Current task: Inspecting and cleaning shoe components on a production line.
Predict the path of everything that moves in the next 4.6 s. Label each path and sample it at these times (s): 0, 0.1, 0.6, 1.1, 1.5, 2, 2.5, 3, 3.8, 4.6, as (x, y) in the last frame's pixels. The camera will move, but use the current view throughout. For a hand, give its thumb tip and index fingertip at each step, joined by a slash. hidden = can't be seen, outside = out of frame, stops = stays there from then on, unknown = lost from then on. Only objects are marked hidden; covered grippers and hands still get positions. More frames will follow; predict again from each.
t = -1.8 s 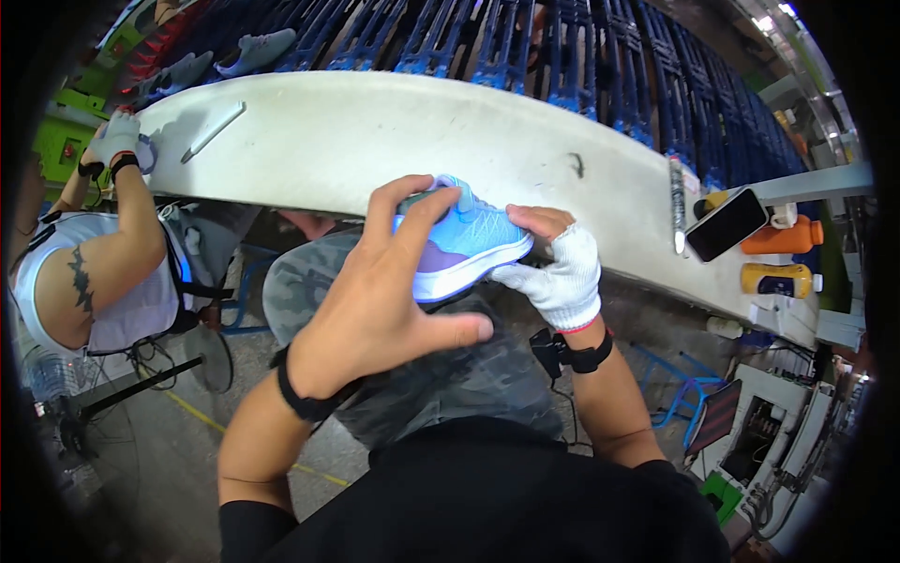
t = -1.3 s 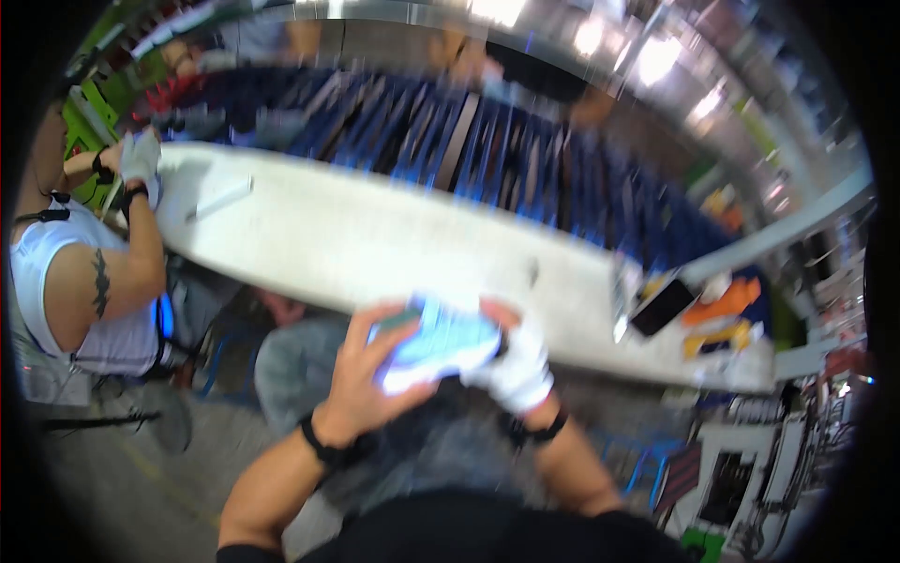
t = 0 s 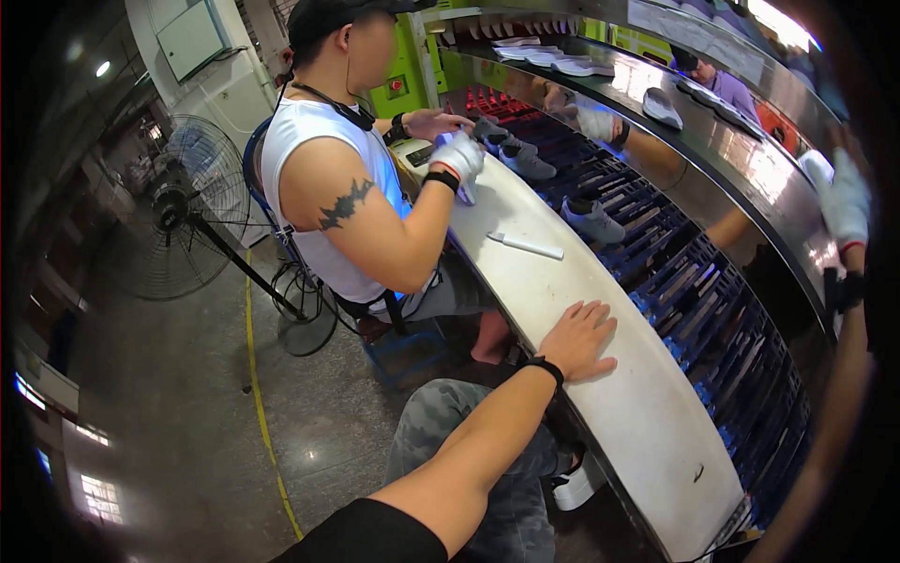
light blue and purple shoe upper: (593, 221) (593, 221) (593, 221) (593, 221) (593, 221) (622, 237) (677, 266) (641, 372) (684, 448) (670, 439)
white and purple shoe sole: (661, 108) (661, 108) (661, 108) (661, 108) (661, 108) (661, 108) (661, 108) (696, 130) (639, 493) (627, 469)
left hand: (623, 363)/(624, 321) (625, 365)/(629, 323) (556, 327)/(554, 299) (577, 306)/(578, 280) (603, 274)/(615, 230) (607, 251)/(612, 211) (664, 266)/(665, 245) (653, 405)/(676, 384) (643, 479)/(635, 462) (626, 475)/(622, 446)

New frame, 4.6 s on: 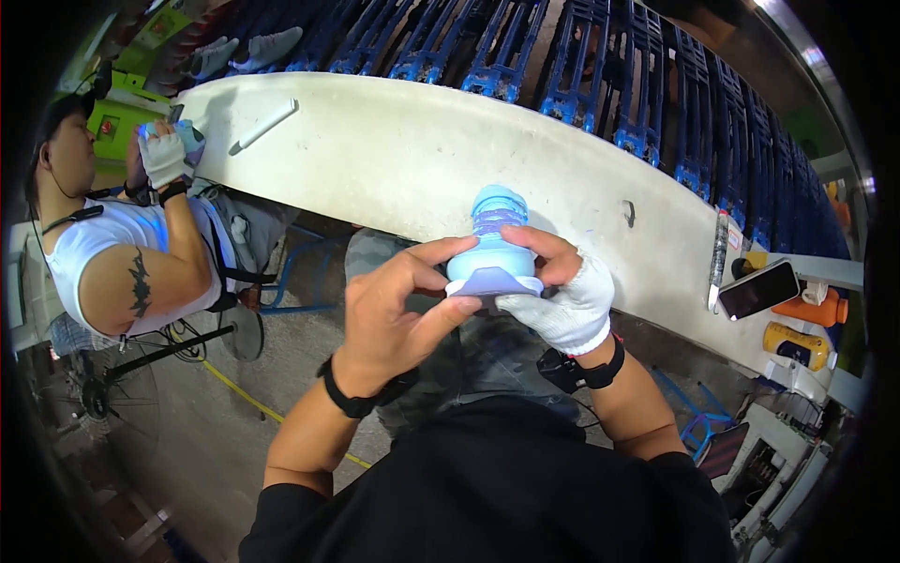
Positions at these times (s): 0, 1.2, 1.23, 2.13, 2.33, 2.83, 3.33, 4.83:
light blue and purple shoe upper: (495, 236) (543, 259) (542, 259) (460, 220) (472, 183) (458, 180) (525, 182) outside
white and purple shoe sole: (494, 284) (567, 305) (566, 305) (519, 208) (524, 160) (523, 155) (562, 159) (665, 45)
left hand: (478, 308)/(439, 283) (550, 312)/(533, 296) (551, 314)/(534, 299) (475, 253)/(473, 168) (502, 219)/(491, 133) (478, 208)/(451, 140) (523, 203)/(518, 136) (379, 158)/(378, 144)
right hand: (492, 307)/(530, 285) (556, 338)/(585, 257) (560, 338)/(588, 257) (493, 247)/(510, 150) (493, 165)/(509, 106) (568, 93)/(538, 93) (604, 107)/(544, 94) unknown

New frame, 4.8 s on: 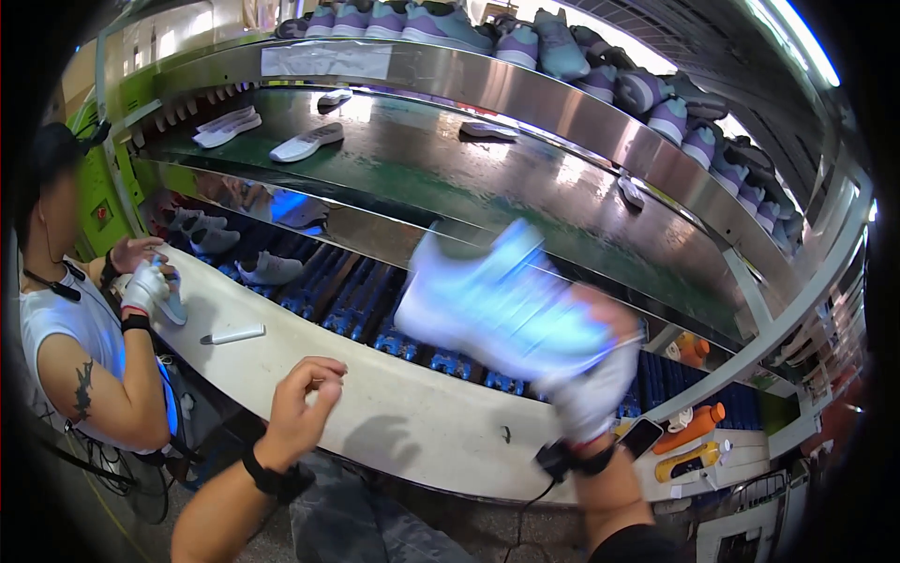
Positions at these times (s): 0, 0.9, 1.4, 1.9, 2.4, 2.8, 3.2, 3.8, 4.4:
light blue and purple shoe upper: (271, 269) (285, 275) (339, 394) (373, 381) (393, 420) (405, 426) (397, 419) (370, 429) (421, 443)
white and purple shoe sole: (307, 142) (307, 142) (307, 142) (314, 156) (446, 449) (415, 457) (405, 451) (367, 452) (436, 473)
left hand: (341, 389)/(338, 379) (278, 289)/(271, 265) (351, 400)/(338, 379) (408, 407)/(423, 370) (400, 449)/(389, 435) (414, 472)/(389, 461) (406, 472)/(377, 461) (362, 474)/(350, 419) (426, 492)/(428, 457)
right hand: (533, 383)/(590, 307) (521, 42)/(514, 14) (306, 213)/(329, 171) (311, 191)/(336, 176) (482, 448)/(472, 433) (421, 479)/(439, 462) (410, 480)/(436, 459) (385, 477)/(398, 459) (419, 512)/(444, 448)

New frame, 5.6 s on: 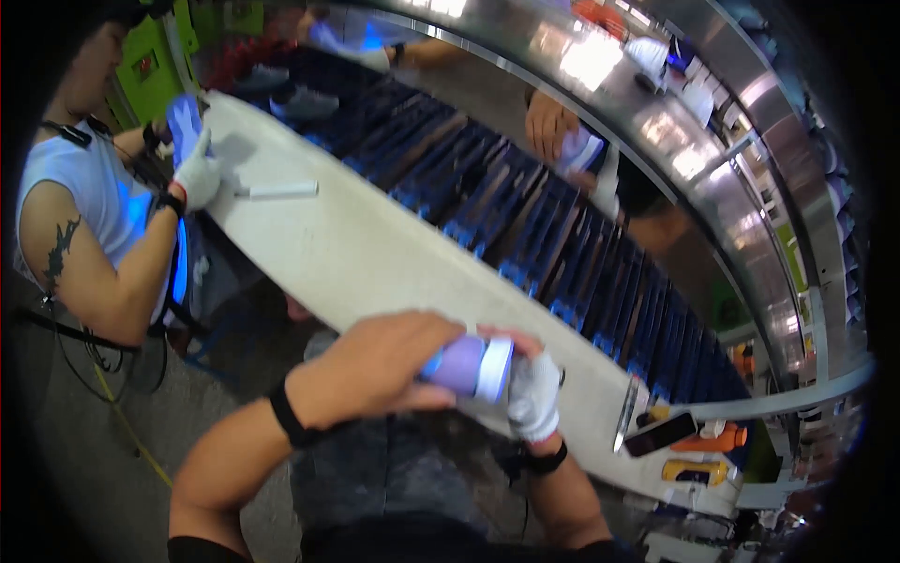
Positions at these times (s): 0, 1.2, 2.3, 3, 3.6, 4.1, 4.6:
light blue and purple shoe upper: (454, 365) (528, 357) (409, 385) (422, 385) (428, 383) (421, 376) (413, 381)
white and purple shoe sole: (495, 370) (547, 364) (395, 421) (423, 409) (427, 413) (418, 421) (414, 425)
patterned pen-like tool with red end: (624, 414) (624, 414) (624, 414) (636, 383) (543, 360) (520, 362) (512, 370)
left hand: (444, 400)/(460, 334) (490, 367)/(528, 320) (369, 437)/(408, 364) (378, 425)/(421, 357) (403, 431)/(433, 356) (407, 423)/(439, 360) (400, 426)/(442, 367)
right hand: (495, 408)/(491, 330) (557, 316)/(538, 281) (412, 424)/(429, 390) (619, 390)/(631, 382) (542, 355)/(541, 312) (544, 336)/(508, 339) (523, 338)/(505, 348)

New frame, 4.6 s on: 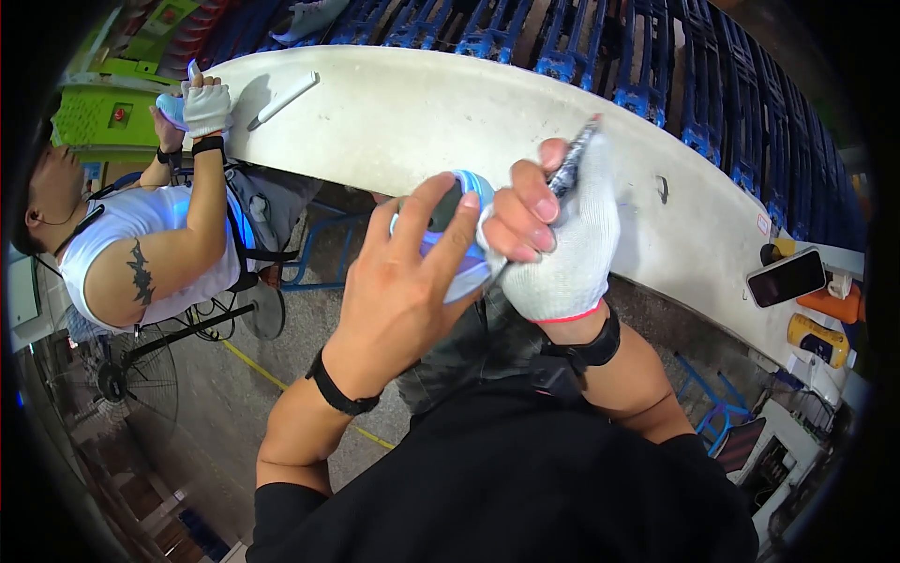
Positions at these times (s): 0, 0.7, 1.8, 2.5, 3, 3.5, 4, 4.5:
light blue and purple shoe upper: (457, 225) (513, 239) hidden hidden hidden hidden hidden hidden
white and purple shoe sole: (470, 279) (526, 273) hidden hidden hidden hidden hidden hidden
patterned pen-like tool with red end: (562, 180) (680, 189) (671, 185) stops
light blue and purple shoe upper: (312, 18) (312, 18) outside outside (445, 178) (418, 122) (502, 179) (426, 204)
white and purple shoe sole: hidden hidden hidden hidden hidden hidden outside (721, 120)
left hand: (463, 282)/(480, 198) (482, 288)/(473, 230) (362, 16)/outside (358, 16)/outside (432, 191)/(439, 153) (510, 162)/(541, 134) (562, 223)/(582, 177) (480, 233)/(460, 191)
right hand: (584, 138)/(549, 153) (651, 229)/(693, 186) unknown

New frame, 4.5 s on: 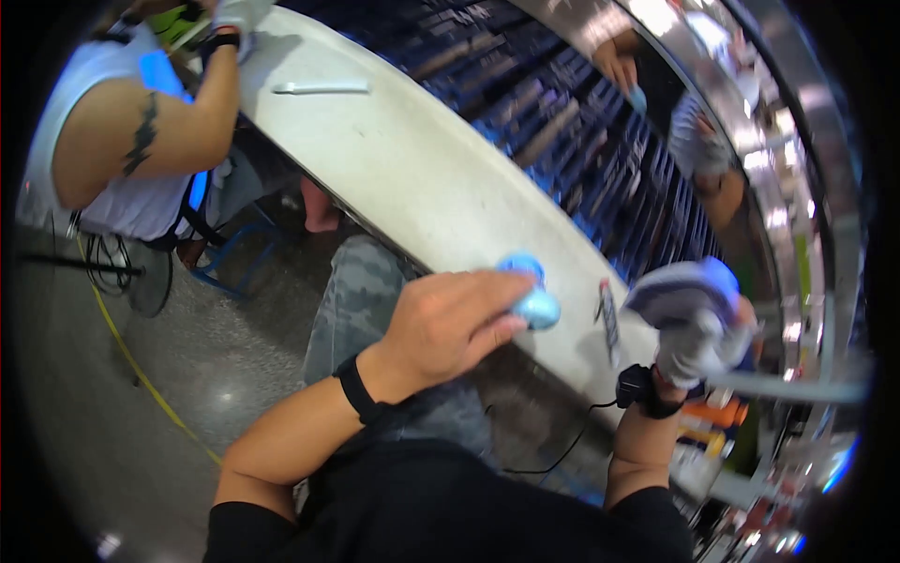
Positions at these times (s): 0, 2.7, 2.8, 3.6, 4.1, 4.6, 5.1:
light blue and purple shoe upper: (526, 291) (593, 325) (588, 328) (534, 246) (603, 279) (531, 287) (561, 264)
white and purple shoe sole: (682, 293) (567, 368) (567, 372) (576, 248) (617, 273) (487, 321) (516, 300)
left hand: (519, 321)/(527, 287) (534, 366)/(538, 340) (526, 363)/(531, 335) (506, 277)/(516, 208) (582, 298)/(588, 248) (484, 348)/(503, 270) (472, 326)/(457, 220)
right hand: (703, 323)/(708, 287) (561, 395)/(594, 344) (555, 391)/(592, 349) (626, 248)/(601, 220) (650, 260)/(615, 214) (512, 322)/(531, 289) (555, 308)/(591, 244)

